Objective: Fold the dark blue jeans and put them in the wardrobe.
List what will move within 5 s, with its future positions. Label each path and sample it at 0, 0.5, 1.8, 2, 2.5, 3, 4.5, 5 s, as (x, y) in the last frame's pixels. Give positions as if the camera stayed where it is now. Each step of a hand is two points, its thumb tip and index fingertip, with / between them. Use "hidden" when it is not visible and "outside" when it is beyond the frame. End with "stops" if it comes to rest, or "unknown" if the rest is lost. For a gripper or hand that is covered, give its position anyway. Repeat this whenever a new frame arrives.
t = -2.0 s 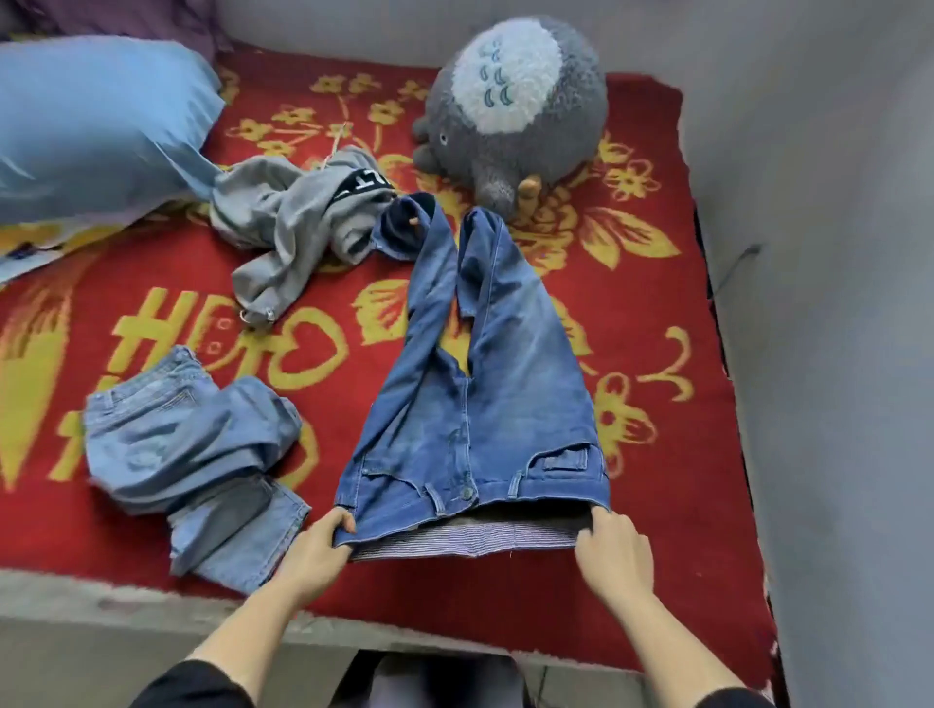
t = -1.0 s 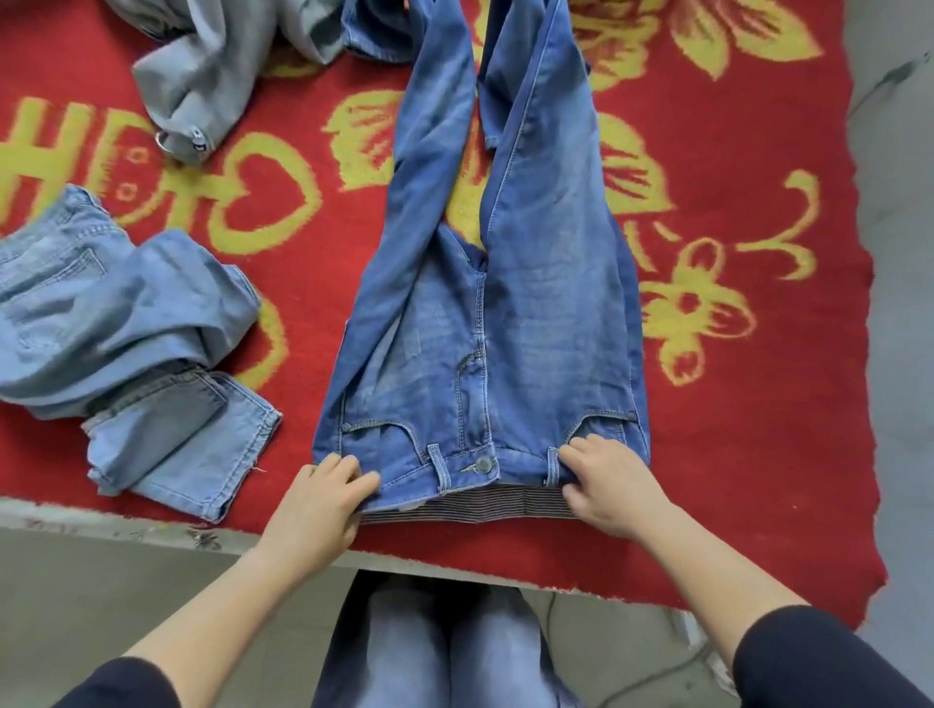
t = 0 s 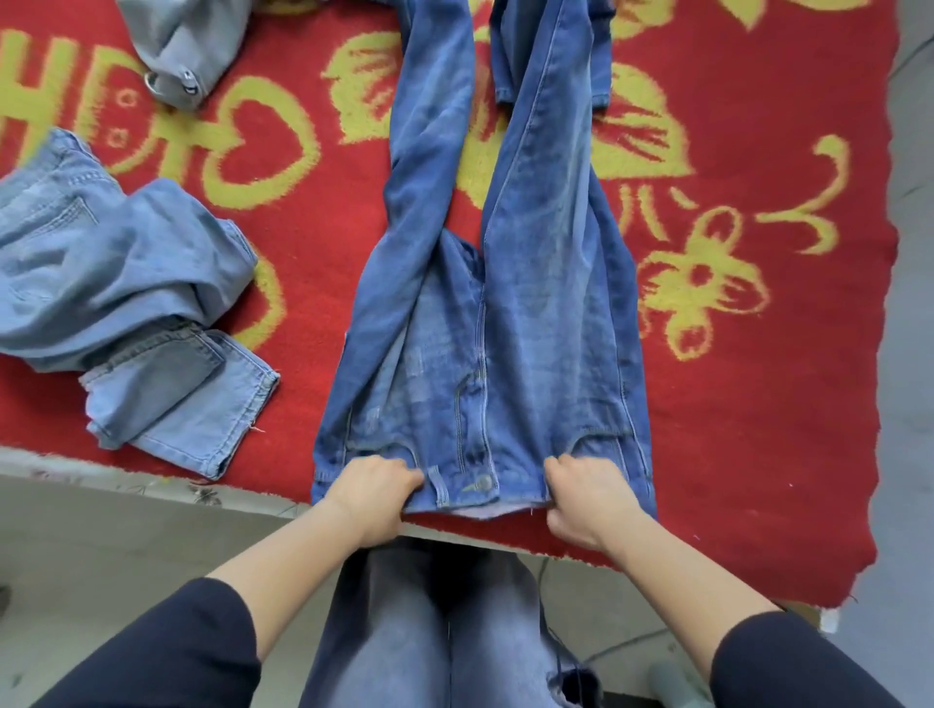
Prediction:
dark blue jeans: (486, 292) (487, 341) (366, 261) (347, 247) (317, 214) (348, 206) (407, 265) (523, 256)
left hand: (393, 497)/(410, 481) (411, 332)/(412, 311) (341, 187)/(336, 157) (316, 170)/(319, 181) (268, 132)/(275, 129) (292, 162)/(284, 153) (427, 77)/(433, 113) (500, 98)/(504, 84)
right hand: (559, 497)/(555, 479) (532, 318)/(527, 323) (345, 37)/(351, 49) (350, 35)/(345, 31) outside outside (539, 10)/(555, 31) (576, 61)/(589, 49)

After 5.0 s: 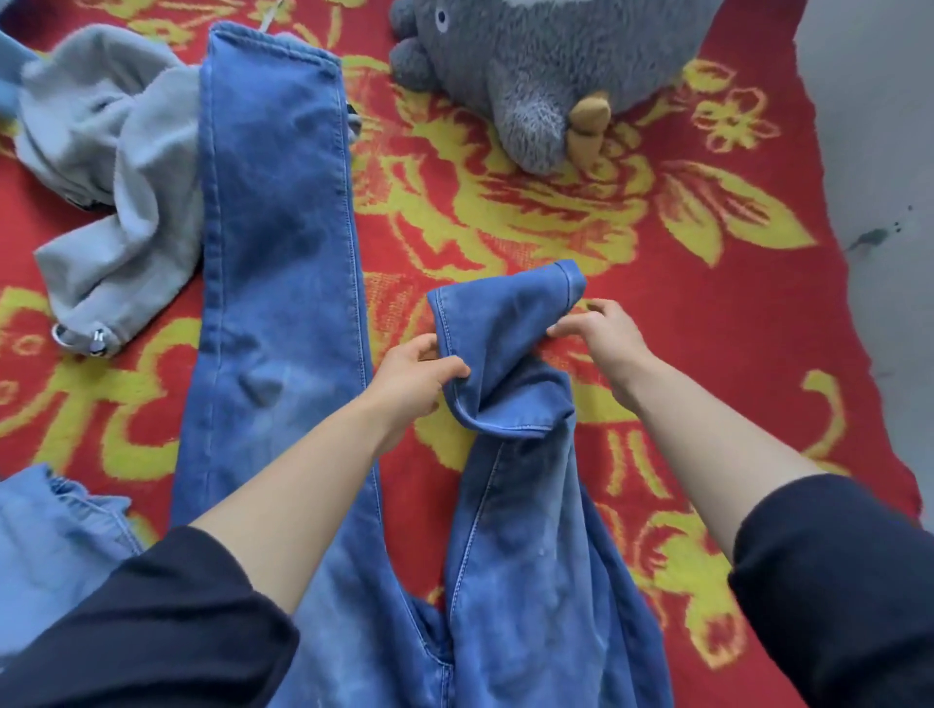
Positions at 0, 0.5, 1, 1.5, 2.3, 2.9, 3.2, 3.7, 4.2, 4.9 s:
dark blue jeans: (504, 562) (529, 457) (514, 529) (457, 567) (440, 638) outside (226, 609) (270, 584) (294, 617) (323, 495)
left hand: (469, 370)/(473, 355) (440, 136)/(409, 100) (494, 478)/(480, 482) (469, 681)/(458, 630) outside outside outside outside outside (226, 539)/(198, 464)
right hand: (550, 328)/(563, 312) (579, 105)/(590, 79) (575, 471)/(589, 482) (610, 639)/(611, 654) outside (422, 594)/(431, 600) outside/(205, 633) (346, 685)/(428, 609) (394, 703)/(423, 641) (391, 432)/(406, 419)

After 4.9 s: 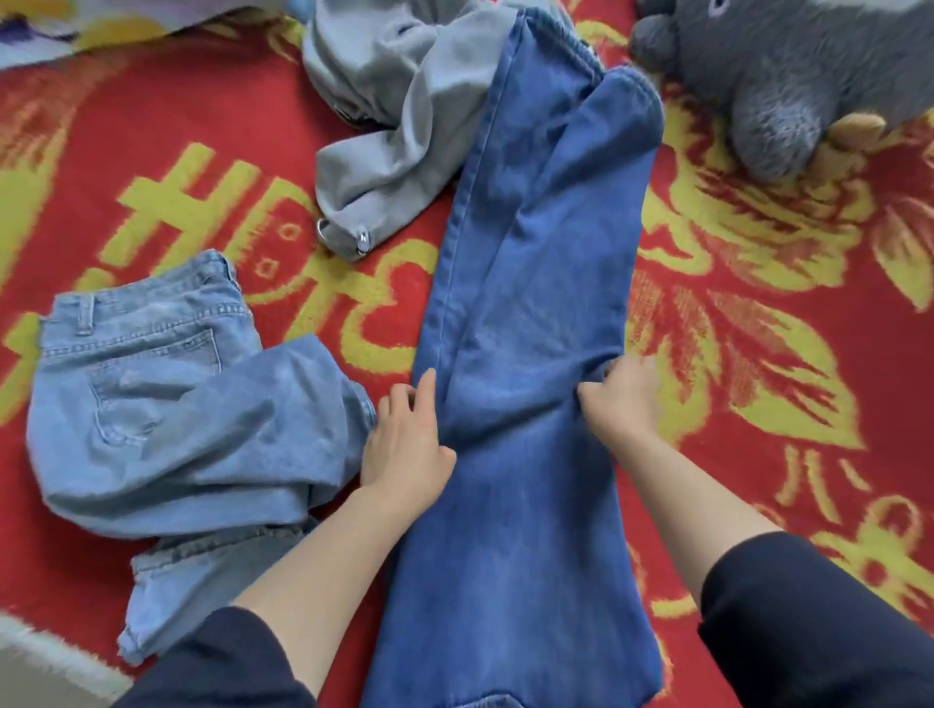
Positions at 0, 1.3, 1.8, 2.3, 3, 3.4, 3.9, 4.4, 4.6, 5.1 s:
dark blue jeans: (525, 423) (520, 293) (509, 289) (502, 358) (489, 531) (508, 607) outside outside (565, 605) (541, 408)
left hand: (441, 438)/(428, 367) (438, 294)/(410, 259) (436, 286)/(410, 264) (468, 321)/(408, 280) outside/(382, 657) outside outside outside (435, 469)/(478, 494) (475, 213)/(454, 196)
right hand: (591, 385)/(605, 376) (486, 86)/(500, 93) (478, 60)/(490, 70) (525, 313)/(539, 266) outside/(588, 652) outside outside outside (708, 531)/(661, 534) (601, 305)/(620, 271)

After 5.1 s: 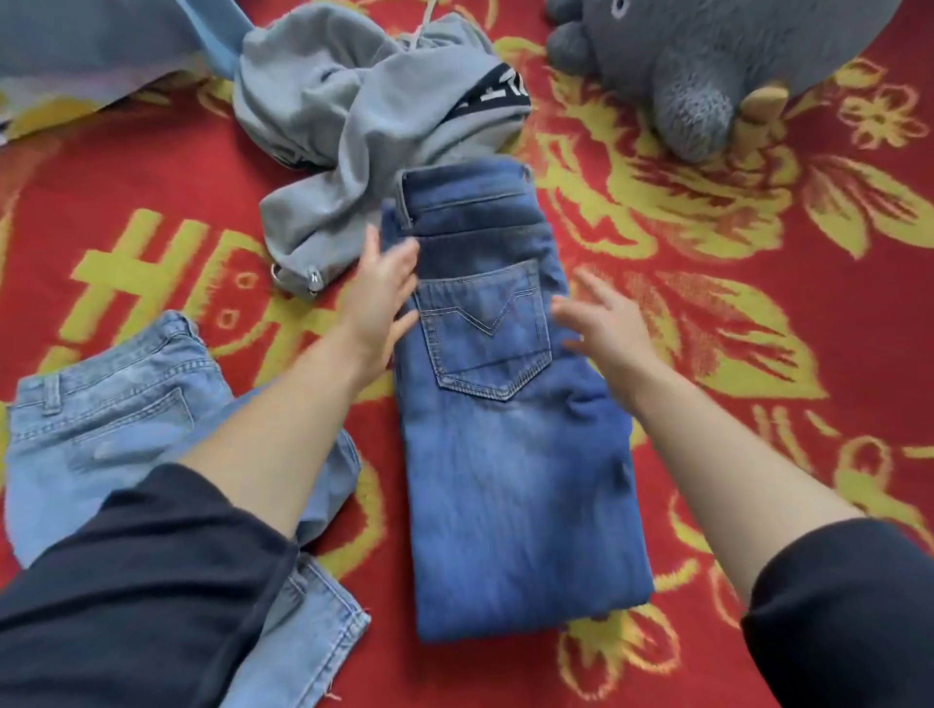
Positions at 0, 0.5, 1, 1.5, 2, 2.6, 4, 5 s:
dark blue jeans: (511, 416) (502, 394) (509, 398) (591, 665) (580, 574) (551, 529) outside hidden
left hand: (415, 243)/(395, 229) (489, 578)/(475, 519) (498, 604)/(493, 538) outside (506, 489)/(503, 511) (484, 420)/(461, 391) outside unknown
right hand: (550, 309)/(564, 274) (562, 568)/(555, 500) (580, 587)/(548, 532) outside (587, 477)/(593, 468) (530, 439)/(528, 359) outside unknown

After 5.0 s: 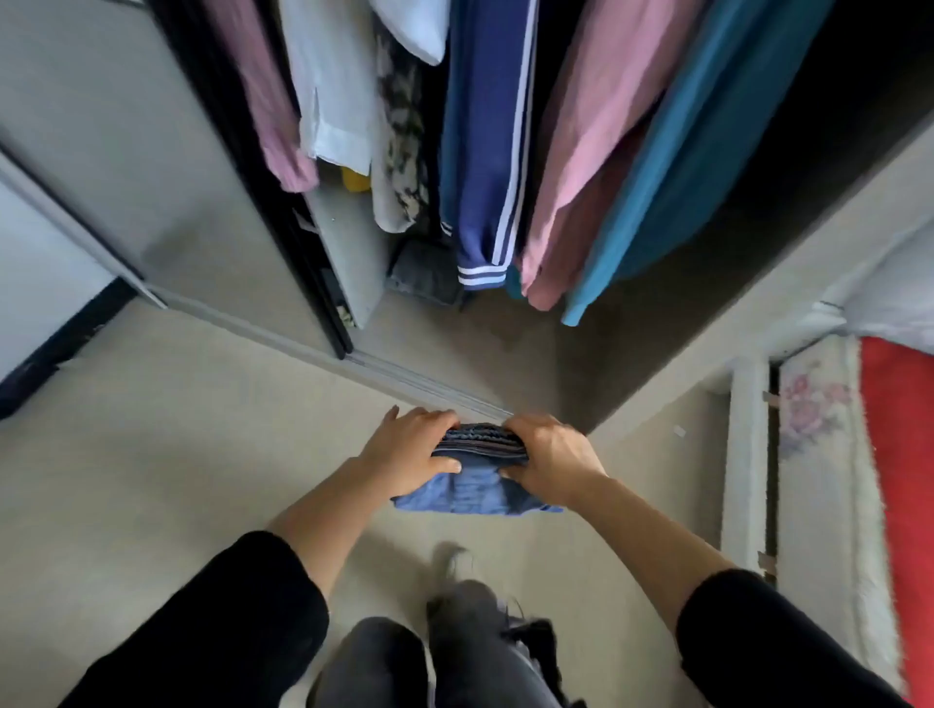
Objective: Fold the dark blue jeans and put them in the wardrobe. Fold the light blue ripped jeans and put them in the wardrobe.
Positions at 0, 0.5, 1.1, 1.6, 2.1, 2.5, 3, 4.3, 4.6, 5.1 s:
dark blue jeans: (479, 470) (370, 338) (455, 316) (484, 333) (496, 301) (494, 297) (494, 297) hidden hidden hidden
left hand: (461, 460)/(454, 428) (354, 327)/(359, 313) (431, 322)/(440, 303) (454, 360)/(462, 355) (470, 321)/(483, 305) (466, 340)/(472, 321) (462, 355)/(470, 349) outside outside outside
right hand: (500, 468)/(501, 433) (389, 337)/(395, 317) (469, 327)/(468, 306) (492, 371)/(491, 357) (494, 337)/(505, 313) (485, 349)/(499, 324) (463, 378)/(488, 351) outside outside outside

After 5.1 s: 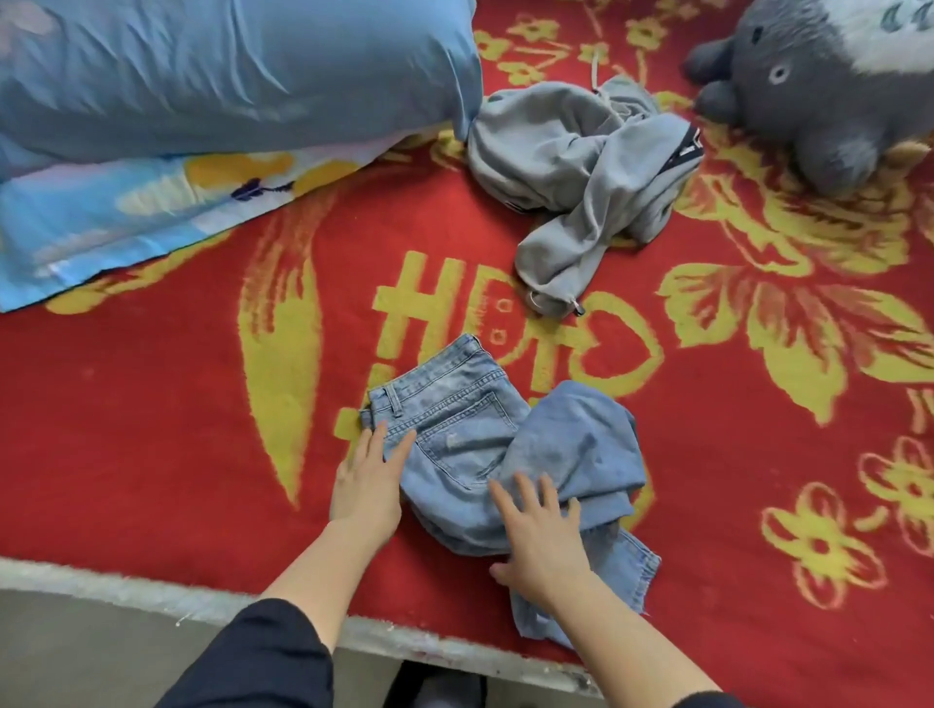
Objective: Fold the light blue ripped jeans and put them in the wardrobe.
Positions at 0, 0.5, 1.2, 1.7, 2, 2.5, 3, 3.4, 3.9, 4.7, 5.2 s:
light blue ripped jeans: (511, 460) (526, 442) (764, 440) (919, 475) (848, 545) outside outside (899, 413) (852, 462) (799, 481) (770, 453)
left hand: (376, 484)/(407, 419) (452, 411)/(456, 421) outside outside (727, 539)/(739, 547) outside outside (777, 497)/(778, 499) (679, 595)/(662, 583) (706, 501)/(681, 450) (696, 381)/(696, 390)
right hand: (498, 558)/(494, 477) (600, 406)/(595, 399) (842, 552)/(802, 467) outside outside outside outside outside outside (808, 504)/(789, 493) (753, 368)/(741, 353)

